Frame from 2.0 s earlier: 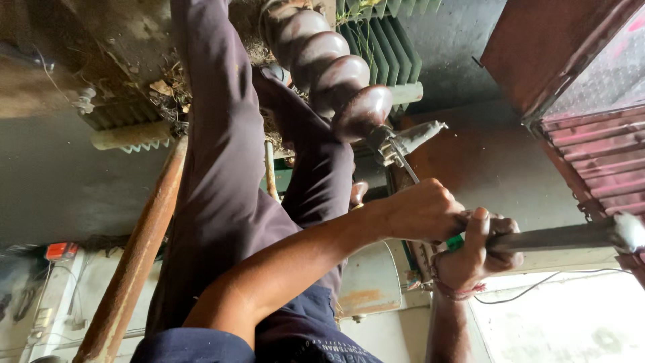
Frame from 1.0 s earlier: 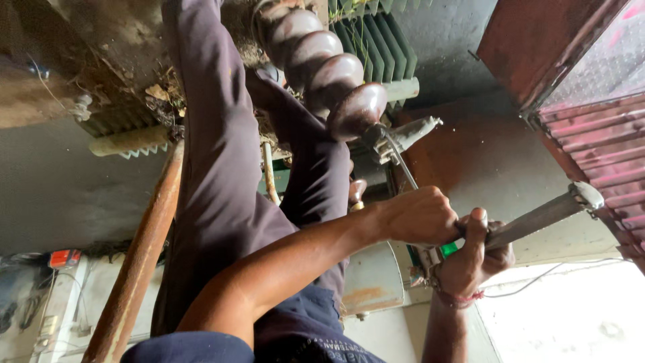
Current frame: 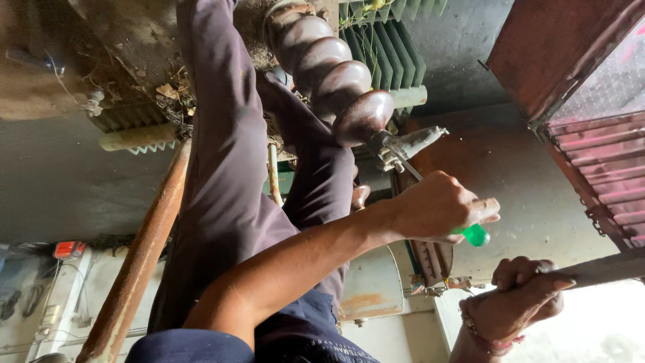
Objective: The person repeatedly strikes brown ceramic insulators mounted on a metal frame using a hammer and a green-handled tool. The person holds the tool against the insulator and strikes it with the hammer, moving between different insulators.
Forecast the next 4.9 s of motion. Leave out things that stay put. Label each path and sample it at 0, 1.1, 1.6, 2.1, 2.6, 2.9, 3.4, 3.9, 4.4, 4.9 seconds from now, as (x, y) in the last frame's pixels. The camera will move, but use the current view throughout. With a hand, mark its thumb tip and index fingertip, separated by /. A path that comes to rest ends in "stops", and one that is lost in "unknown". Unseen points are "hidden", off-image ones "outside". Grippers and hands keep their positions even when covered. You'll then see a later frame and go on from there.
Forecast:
green-handled screwdriver: (435, 197) (452, 173) (447, 173) (450, 183) (440, 176) (442, 181) (441, 187) (430, 174) (426, 184) (420, 200)
steel chisel with mushroomed head: (595, 272) hidden (501, 218) hidden hidden hidden (567, 238) (567, 139) (580, 183) (539, 229)
left hand: (485, 233)/(490, 211) (468, 178)/(479, 178) (464, 180)/(476, 181) (487, 149)/(488, 148) (462, 185)/(463, 185) (461, 187)/(467, 188) (469, 191)/(473, 192) (493, 227)/(485, 202) (465, 239)/(466, 219) (442, 242)/(448, 234)
right hand: (583, 284)/(523, 290) outside (477, 252)/(471, 244) (590, 350)/(560, 315) outside outside/(561, 357) (513, 254)/(504, 246) (482, 179)/(493, 190) (473, 181)/(483, 200) (456, 217)/(455, 236)

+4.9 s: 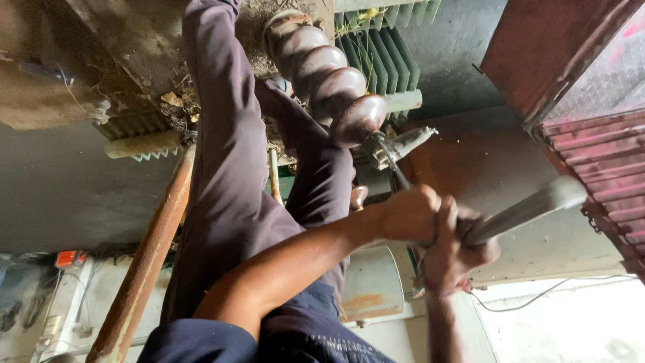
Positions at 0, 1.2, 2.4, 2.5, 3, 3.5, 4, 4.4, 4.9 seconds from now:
green-handled screwdriver: (411, 194) (429, 151) (428, 153) (428, 150) (424, 151) (422, 154) (422, 159) stops
steel chisel with mushroomed head: (519, 214) (545, 255) (513, 246) (560, 322) (472, 202) (633, 280) (599, 336) outside (585, 263)
left hand: (433, 232)/(438, 224) (479, 147)/(488, 138) (462, 177)/(424, 163) (458, 175)/(419, 161) (449, 166)/(423, 159) (443, 163)/(429, 165) (446, 173)/(421, 163) (443, 174)/(421, 170) (439, 172)/(424, 167)
right hand: (443, 206)/(442, 224) (501, 256)/(477, 260) (520, 291)/(461, 274) (561, 334)/(489, 297) (496, 254)/(457, 240) (608, 349)/(538, 297) outside (532, 362)/(494, 316) (528, 300)/(498, 281)

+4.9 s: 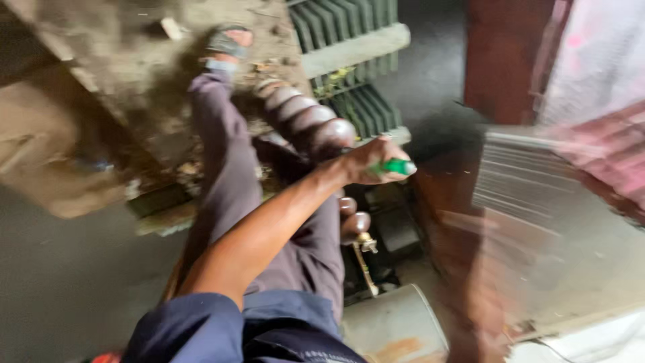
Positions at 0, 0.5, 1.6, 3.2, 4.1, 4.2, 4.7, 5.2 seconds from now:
green-handled screwdriver: (388, 165) (387, 170) (323, 186) hidden (321, 170) (325, 163) (411, 127) (401, 126)
steel chisel with mushroomed head: (509, 192) (503, 292) (334, 251) (247, 292) (248, 263) (249, 261) (337, 283) (387, 279)
left hand: (405, 172)/(391, 171) (399, 183)/(386, 180) (341, 190)/(341, 156) unknown
right hand: (470, 234)/(455, 235) (489, 287)/(470, 278) (319, 259)/(319, 283) (231, 307)/(228, 325) (234, 272)/(233, 296) (239, 271)/(235, 295) (311, 286)/(306, 299) (384, 294)/(362, 302)

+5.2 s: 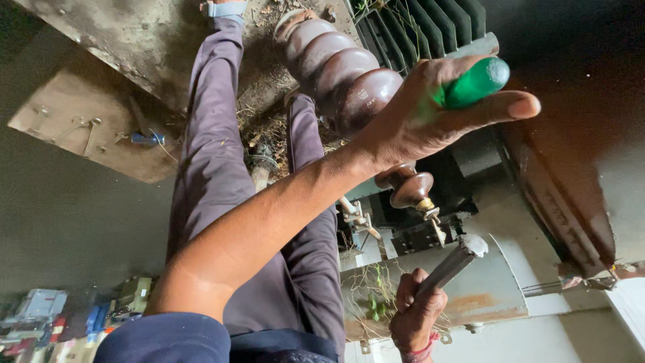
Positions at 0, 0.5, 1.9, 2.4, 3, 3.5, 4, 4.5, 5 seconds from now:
green-handled screwdriver: (459, 91) (445, 76) (442, 119) (386, 140) (373, 138) (374, 97) (379, 106) (354, 103) (401, 213)
steel chisel with mushroomed head: (446, 270) (458, 271) (492, 166) (579, 160) outside (625, 252) (581, 237) (443, 246) (469, 281)
left hand: (531, 111)/(465, 109) (522, 93)/(460, 88) (498, 126)/(476, 112) (433, 119)/(442, 105) (383, 127)/(395, 118) (397, 95)/(392, 99) (379, 100)/(389, 107) (401, 107)/(379, 110) (438, 270)/(396, 236)
right hand: (441, 292)/(415, 291) (453, 293)/(427, 298) (599, 274)/(521, 255) outside/(552, 285) outside/(604, 306) (643, 302)/(556, 279) (584, 277)/(521, 265) (459, 265)/(425, 269) (479, 304)/(440, 300)

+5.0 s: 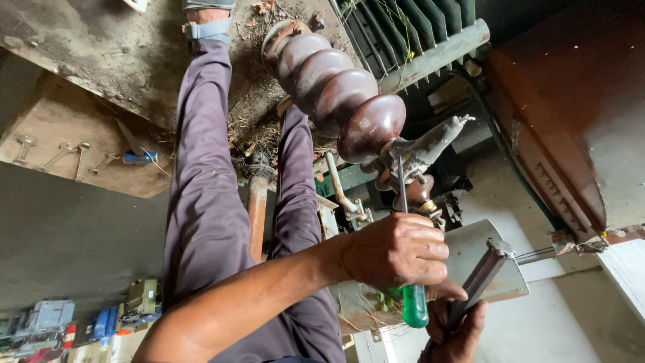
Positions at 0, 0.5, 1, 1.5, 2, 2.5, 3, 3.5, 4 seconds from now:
green-handled screwdriver: (409, 247) (406, 230) (377, 164) (369, 148) (608, 293) (520, 249) (480, 220) (479, 217) (469, 224)
steel chisel with mushroomed head: (475, 285) (442, 324) (346, 299) (332, 289) (339, 287) (327, 288) (318, 285) (316, 285) (324, 283)
left hand: (450, 305)/(406, 272) (464, 250)/(429, 239) (399, 158)/(399, 150) (387, 153)/(376, 146) (607, 306)/(554, 260) (506, 264)/(503, 246) (469, 237)/(477, 221) (467, 231)/(478, 219) (461, 245)/(464, 223)
right hand: (485, 308)/(448, 306) (452, 331)/(418, 321) (364, 317)/(326, 325) (347, 309)/(312, 323) (353, 305)/(322, 317) (341, 303)/(306, 311) (333, 300)/(296, 310) (331, 301)/(295, 307) (338, 302)/(303, 306)

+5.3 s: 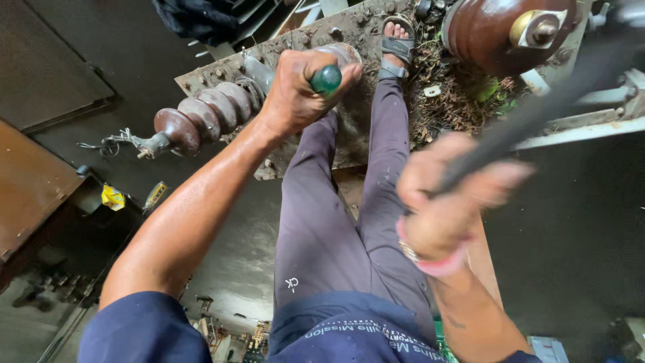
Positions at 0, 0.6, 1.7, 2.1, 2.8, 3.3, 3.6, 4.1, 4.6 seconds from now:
green-handled screwdriver: (322, 81) (317, 83) (328, 89) (323, 85) (308, 103) (300, 50) (325, 66) (331, 79) (332, 87)
steel chisel with mushroomed head: (529, 119) (492, 100) (350, 105) (319, 104) (314, 131) (425, 168) (430, 170) (464, 105) (607, 197)
left hand: (355, 71)/(323, 85) (344, 72)/(310, 86) (353, 89)/(321, 97) (347, 88)/(326, 94) (335, 103)/(306, 106) (339, 42)/(298, 63) (359, 67)/(323, 84) (357, 81)/(327, 91) (348, 88)/(327, 93)
right hand: (451, 123)/(406, 166) (444, 133)/(396, 166) (396, 145)/(368, 174) (377, 125)/(355, 152) (368, 158)/(347, 194) (443, 189)/(406, 210) (449, 189)/(410, 211) (470, 150)/(413, 183) (538, 177)/(456, 182)

